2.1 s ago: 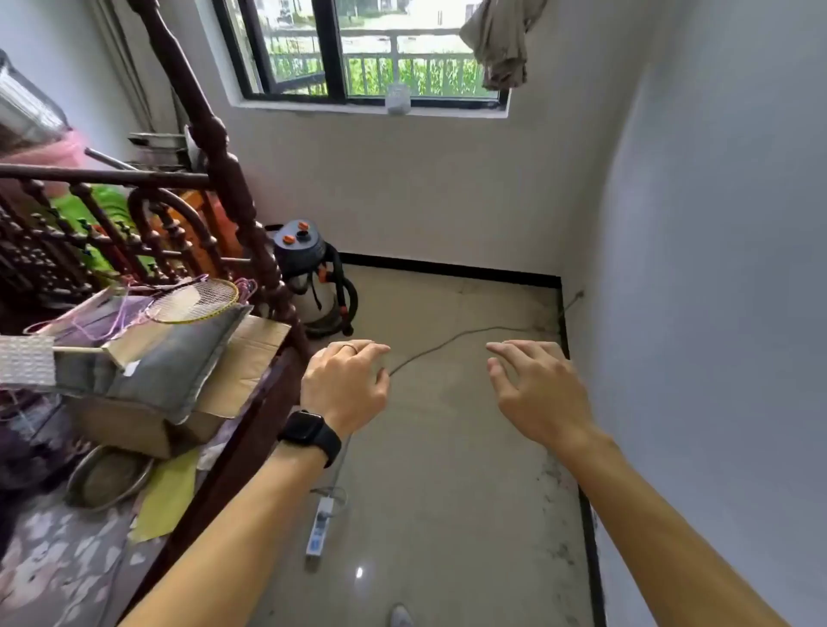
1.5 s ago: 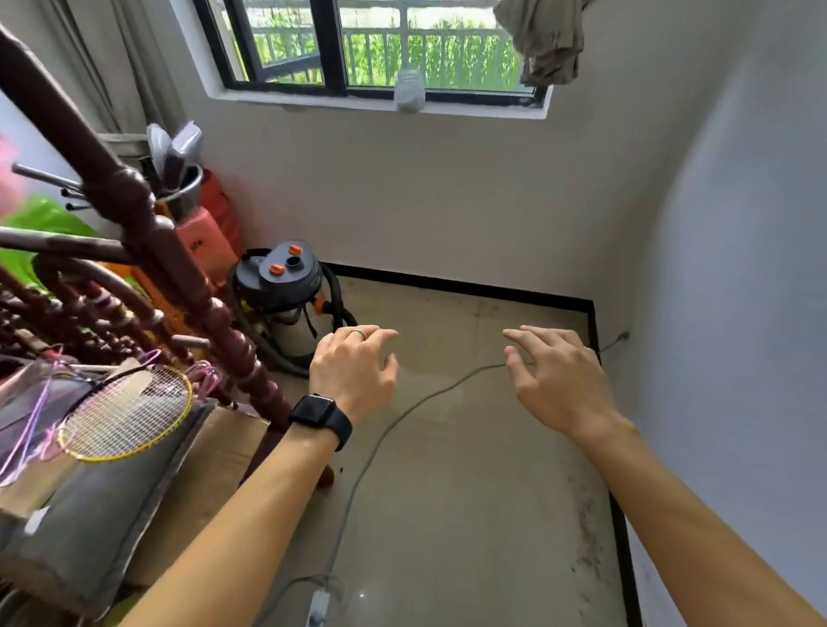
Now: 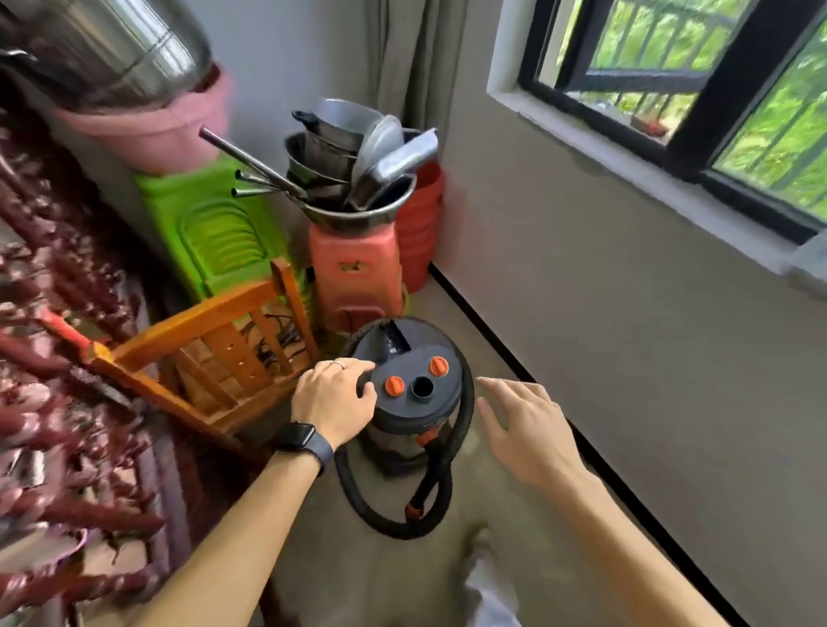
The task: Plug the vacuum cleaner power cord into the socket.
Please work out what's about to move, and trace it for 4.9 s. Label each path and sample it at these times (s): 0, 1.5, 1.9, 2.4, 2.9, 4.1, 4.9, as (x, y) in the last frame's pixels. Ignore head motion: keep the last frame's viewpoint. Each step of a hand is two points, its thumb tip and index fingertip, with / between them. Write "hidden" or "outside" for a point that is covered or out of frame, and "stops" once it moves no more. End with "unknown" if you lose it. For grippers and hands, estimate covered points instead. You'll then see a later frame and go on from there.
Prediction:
grey canister vacuum cleaner: (408, 388) (419, 389) (416, 384) (413, 384) (449, 400) (447, 542) outside
black power cord: (274, 343) (286, 337) (298, 336) (324, 295) (376, 363) outside outside
left hand: (368, 383)/(370, 364) (313, 342)/(297, 322) (325, 346)/(307, 340) (336, 282)/(333, 300) (406, 371)/(388, 386) (399, 599)/outside outside
right hand: (483, 397)/(477, 376) (382, 333)/(392, 318) (381, 332)/(389, 319) (386, 338)/(397, 334) (422, 363)/(428, 353) (404, 550)/(395, 531) outside

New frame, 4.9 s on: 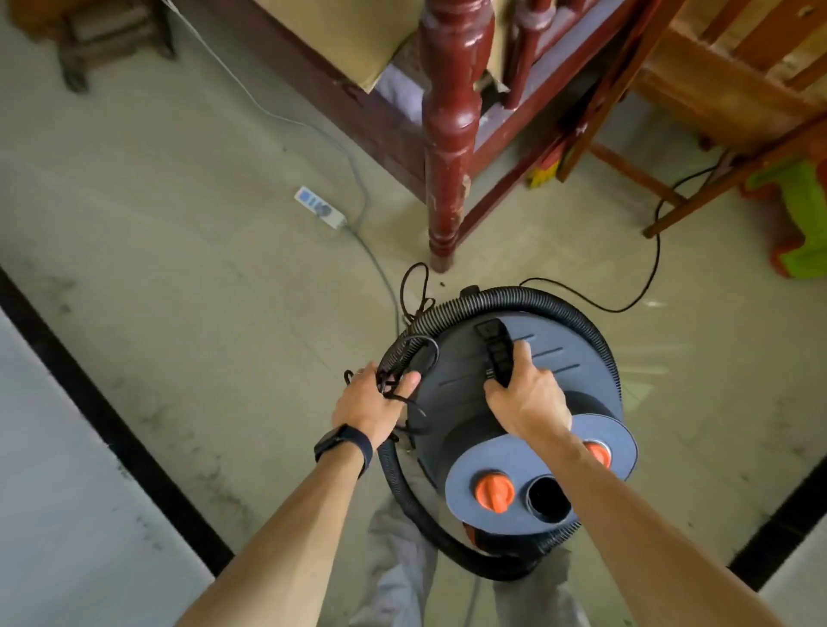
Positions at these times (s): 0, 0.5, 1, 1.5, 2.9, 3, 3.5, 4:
black power cord: (403, 349) (253, 318) outside outside outside outside outside outside
left hand: (416, 371)/(392, 383) (263, 315)/(246, 341) unknown
right hand: (496, 381)/(514, 364) (388, 286)/(386, 346) (214, 175)/(168, 226) unknown

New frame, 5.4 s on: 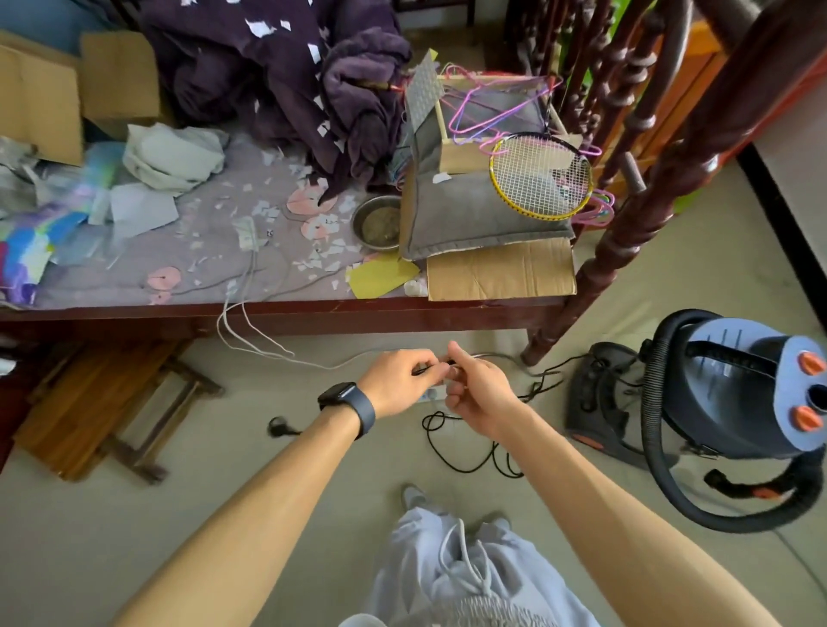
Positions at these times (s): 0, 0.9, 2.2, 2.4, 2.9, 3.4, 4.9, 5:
black power cord: (472, 427) (469, 406) (460, 417) (467, 414) (441, 323) (429, 331) (433, 336) (435, 336)
left hand: (444, 366)/(436, 382) (382, 364)/(382, 393) (444, 429)/(436, 418) (454, 423)/(444, 421) (421, 334)/(402, 329) (409, 360)/(413, 358) (401, 395)/(398, 400) (404, 396)/(401, 399)
right hand: (448, 346)/(441, 360) (512, 377)/(507, 394) (489, 436)/(501, 438) (479, 422)/(485, 429) (459, 343)/(463, 344) (423, 370)/(424, 372) (425, 399)/(437, 382) (425, 399)/(437, 382)

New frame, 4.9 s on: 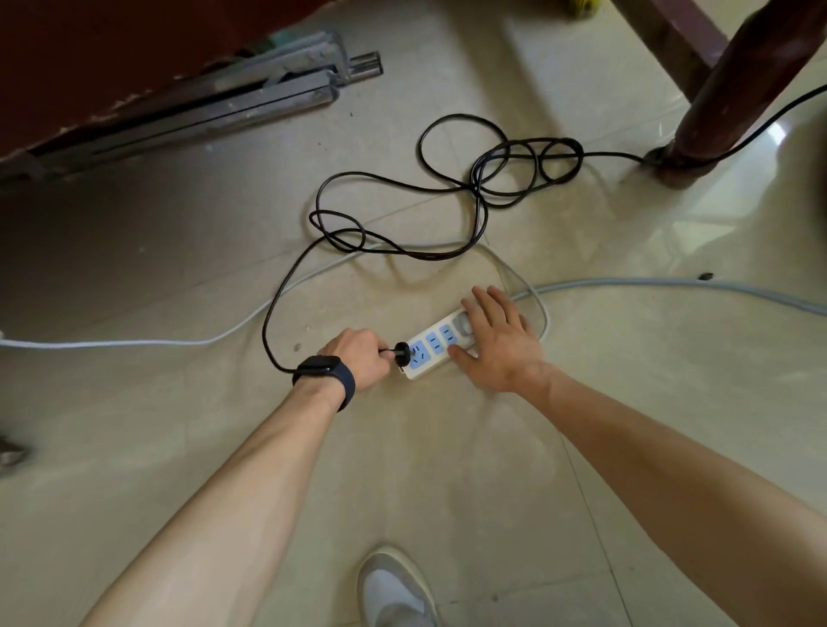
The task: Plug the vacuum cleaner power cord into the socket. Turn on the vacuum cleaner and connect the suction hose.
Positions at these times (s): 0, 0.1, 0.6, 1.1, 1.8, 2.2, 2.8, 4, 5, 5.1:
black power cord: (433, 207) (436, 205) (443, 202) (442, 203) (440, 201) (437, 201) (460, 174) stops
left hand: (387, 352)/(385, 368) (397, 352)/(393, 363) (379, 357)/(371, 369) (389, 344)/(381, 360) (414, 340)/(406, 339) (394, 328)/(398, 330) unknown
right hand: (452, 343)/(470, 295) (452, 345)/(470, 295) (448, 344)/(469, 294) (448, 347)/(470, 294) (468, 364)/(470, 297) (460, 363)/(464, 313) unknown

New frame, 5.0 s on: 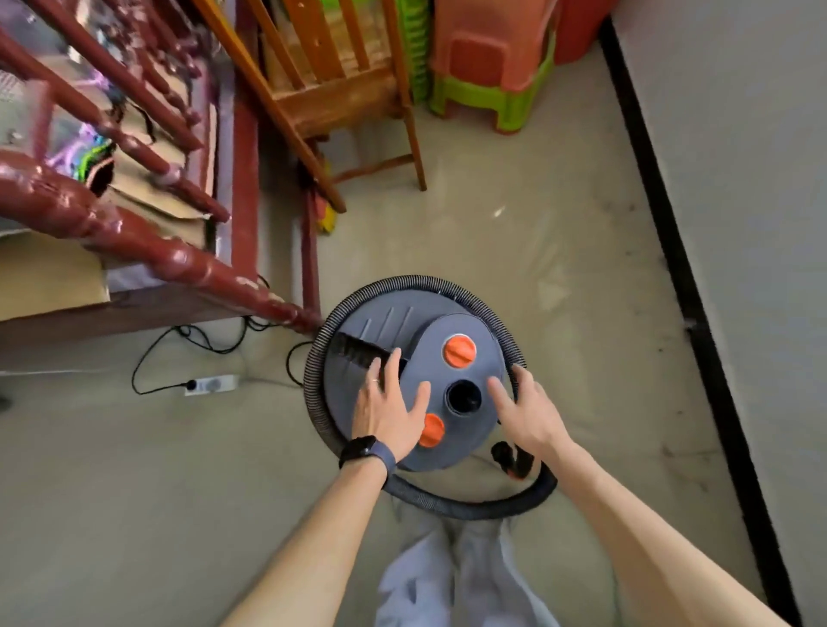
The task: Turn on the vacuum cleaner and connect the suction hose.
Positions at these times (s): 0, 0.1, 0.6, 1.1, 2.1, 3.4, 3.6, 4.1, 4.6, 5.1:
black suction hose with orange handle: (517, 498) (517, 498) (518, 381) (502, 341) (471, 475) hidden hidden (811, 503) (670, 305) (617, 342)
left hand: (424, 385)/(395, 351) (428, 373)/(405, 342) (423, 367)/(408, 347) (404, 360)/(386, 348) (417, 512)/(433, 473) (710, 90)/(694, 118) unknown
right hand: (490, 379)/(514, 364) (484, 370)/(507, 353) (494, 407)/(523, 403) (513, 401)/(521, 395) (492, 464)/(462, 416) (781, 384)/(818, 316) outside (624, 367)/(635, 359) (661, 221)/(692, 242) (615, 250)/(637, 263)

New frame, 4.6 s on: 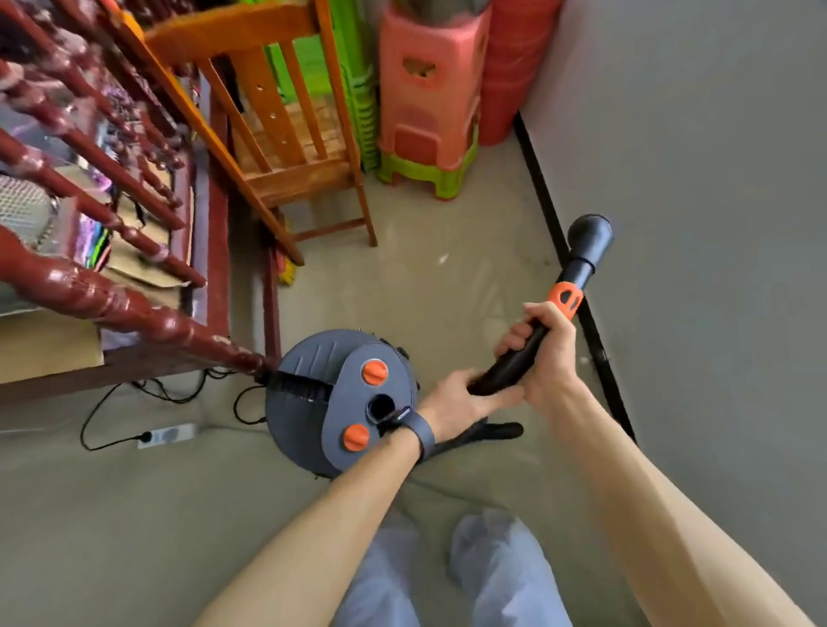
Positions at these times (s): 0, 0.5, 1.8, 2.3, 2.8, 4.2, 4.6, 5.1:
black suction hose with orange handle: (510, 368) (500, 388) (380, 433) (387, 431) (379, 438) (414, 424) (590, 304) (718, 224)
left hand: (521, 391)/(493, 406) (482, 432)/(473, 424) (333, 389)/(311, 377) (328, 417)/(296, 431) (331, 426)/(325, 443) (340, 444)/(316, 443) (567, 307)/(564, 286) (720, 256)/(719, 260)
right hand: (518, 312)/(532, 327) (510, 317)/(523, 327) (347, 366)/(366, 363) (344, 372)/(361, 359) (335, 363)/(350, 365) (379, 347)/(394, 348) (596, 177)/(610, 196) (727, 143)/(724, 150)

